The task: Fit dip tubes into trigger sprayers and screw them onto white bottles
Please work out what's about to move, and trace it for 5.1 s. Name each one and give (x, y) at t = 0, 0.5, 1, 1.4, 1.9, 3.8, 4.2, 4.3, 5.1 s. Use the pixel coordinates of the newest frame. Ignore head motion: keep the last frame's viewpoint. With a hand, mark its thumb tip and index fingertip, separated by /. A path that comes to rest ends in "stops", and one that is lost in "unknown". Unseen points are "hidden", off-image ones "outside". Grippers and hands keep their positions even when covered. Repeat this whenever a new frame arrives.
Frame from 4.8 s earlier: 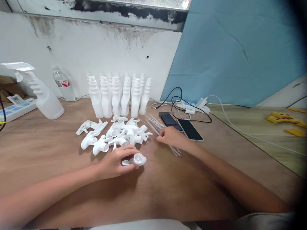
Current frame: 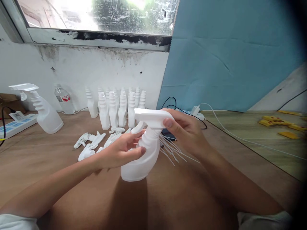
white trigger sprayer: (153, 119) (149, 123) (142, 128) (144, 129) (145, 130) hidden (51, 79) (55, 82) (42, 90)
white plastic bottle: (142, 157) (143, 165) (137, 170) (138, 170) (139, 170) hidden (62, 109) (63, 111) (57, 116)
left hand: (149, 148)/(159, 139) (132, 135)/(130, 125) (126, 132)/(137, 121) (127, 133)/(141, 122) (128, 135)/(143, 123) unknown
right hand: (164, 119)/(153, 123) (151, 139)/(135, 130) (150, 142)/(141, 134) (148, 142)/(141, 136) (150, 142)/(142, 135) (209, 100)/(209, 76) (203, 101)/(216, 79) (202, 100)/(215, 79) (198, 103)/(208, 82)

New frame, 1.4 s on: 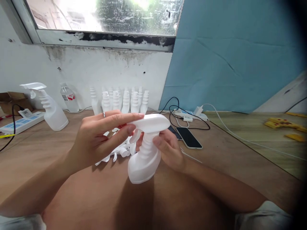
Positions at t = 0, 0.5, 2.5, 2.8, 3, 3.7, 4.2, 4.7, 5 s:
white trigger sprayer: (150, 123) (151, 124) hidden (59, 79) (63, 81) (51, 88) stops
white plastic bottle: (144, 160) (145, 161) hidden (69, 107) (69, 109) (64, 114) stops
right hand: (152, 139)/(145, 133) (154, 139)/(146, 132) (211, 99)/(212, 76) (206, 100)/(218, 79) (205, 99)/(218, 78) (201, 102)/(211, 82) (200, 103)/(210, 82) (196, 102)/(205, 84) (184, 110)/(183, 101)

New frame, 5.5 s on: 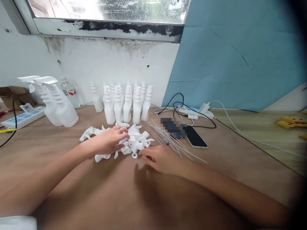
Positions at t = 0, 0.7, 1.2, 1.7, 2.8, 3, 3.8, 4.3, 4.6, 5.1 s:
white trigger sprayer: (121, 147) (123, 149) (136, 173) (136, 177) (134, 178) (133, 178) (134, 174) (137, 173) (139, 173) (135, 166)
small white ring gasket: (135, 155) (137, 164) (150, 168) (138, 168) hidden hidden hidden hidden hidden hidden
left hand: (125, 143)/(128, 140) (123, 152)/(129, 146) (140, 175)/(141, 164) (138, 175)/(139, 169) (136, 172)/(136, 170) (134, 171)/(138, 172) (132, 177)/(138, 175) (131, 174)/(135, 177) (131, 179)/(137, 178) (136, 173)/(139, 158)
right hand: (145, 156)/(140, 156) (138, 167)/(134, 163) (151, 169)/(150, 166) (141, 165)/(138, 170) (142, 174)/(138, 169) (141, 180)/(138, 171) (140, 180)/(139, 174) (138, 177)/(134, 167) (148, 167)/(142, 157) (164, 145)/(165, 146)

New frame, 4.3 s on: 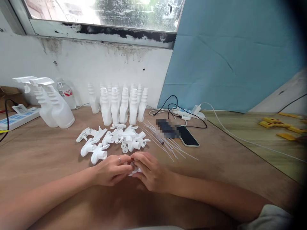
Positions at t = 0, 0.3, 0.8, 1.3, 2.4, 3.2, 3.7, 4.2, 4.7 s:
white trigger sprayer: (134, 169) (135, 170) (131, 164) (134, 165) (132, 164) (132, 164) (130, 165) (133, 160) (177, 129)
thin translucent dip tube: hidden hidden (163, 140) (164, 123) (153, 136) (144, 132) (140, 131) (131, 130) (141, 104)
white plastic bottle: (106, 108) (106, 108) (106, 108) (106, 108) (106, 108) (106, 108) (106, 108) (106, 107) (92, 93)
left hand: (127, 171)/(131, 174) (128, 176)/(134, 175) (132, 170)/(135, 156) (135, 170)/(139, 161) (135, 169)/(139, 162) (135, 169)/(138, 164) (123, 156)/(122, 146) (111, 114)/(103, 105) (92, 98)/(89, 85)
right hand: (134, 174)/(130, 164) (144, 164)/(138, 154) (159, 144)/(160, 145) (147, 143)/(150, 143) (136, 157)/(137, 161) (135, 158)/(140, 164) (136, 168)/(135, 164) (136, 164)/(137, 152) (169, 125)/(167, 124)

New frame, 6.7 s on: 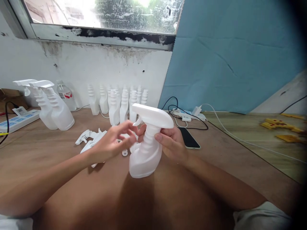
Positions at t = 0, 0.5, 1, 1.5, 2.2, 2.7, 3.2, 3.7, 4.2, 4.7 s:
white trigger sprayer: (153, 117) (147, 121) (149, 120) (149, 120) (149, 121) (150, 122) (153, 118) (158, 71) (75, 82) (65, 85)
white plastic bottle: (146, 155) (144, 157) (143, 157) (142, 157) (142, 157) (142, 157) (144, 157) (135, 119) (80, 111) (77, 112)
left hand: (139, 143)/(143, 133) (134, 138)/(136, 136) (132, 133)/(137, 134) (131, 135)/(137, 134) (133, 135)/(136, 137) (133, 134)/(135, 138) (137, 137)/(139, 131) (130, 133)/(129, 118) (87, 112)/(77, 110) (85, 113)/(70, 114)
right hand: (154, 136)/(144, 125) (153, 136)/(142, 126) (150, 134)/(141, 126) (148, 138)/(141, 127) (151, 136)/(142, 127) (151, 136)/(140, 131) (147, 132)/(145, 125) (171, 112)/(168, 94) (191, 102)/(197, 86) (187, 103)/(194, 89)

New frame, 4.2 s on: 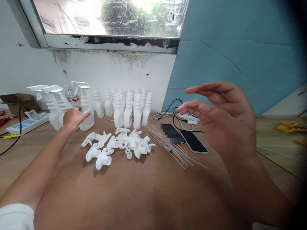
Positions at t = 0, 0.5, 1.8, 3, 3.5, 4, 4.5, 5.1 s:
white trigger sprayer: (54, 90) (54, 90) (54, 90) (53, 90) (52, 90) (49, 90) (45, 90) (42, 90)
white plastic bottle: (66, 110) (66, 110) (66, 110) (61, 105) (60, 105) (58, 105) (54, 105) (50, 106)
white trigger sprayer: (82, 87) (73, 89) (65, 90) (62, 90) (61, 90) (58, 90) (54, 89) (50, 89)
white plastic bottle: (86, 114) (83, 115) (78, 116) (76, 116) (76, 117) (73, 116) (70, 116) (66, 116)
white spray bottle with trigger: (54, 112) (54, 112) (54, 112) (53, 109) (53, 110) (51, 109) (48, 109) (45, 109)
left hand: (93, 115)/(84, 113) (91, 116)/(77, 117) (82, 118)/(67, 111) (80, 117)/(65, 111) (79, 117)/(64, 111) (77, 116)/(61, 110) (74, 116)/(58, 110) (73, 116)/(53, 110)
right hand: (199, 107)/(205, 90) (194, 108)/(201, 93) (185, 110)/(187, 99) (181, 112)/(184, 101) stops

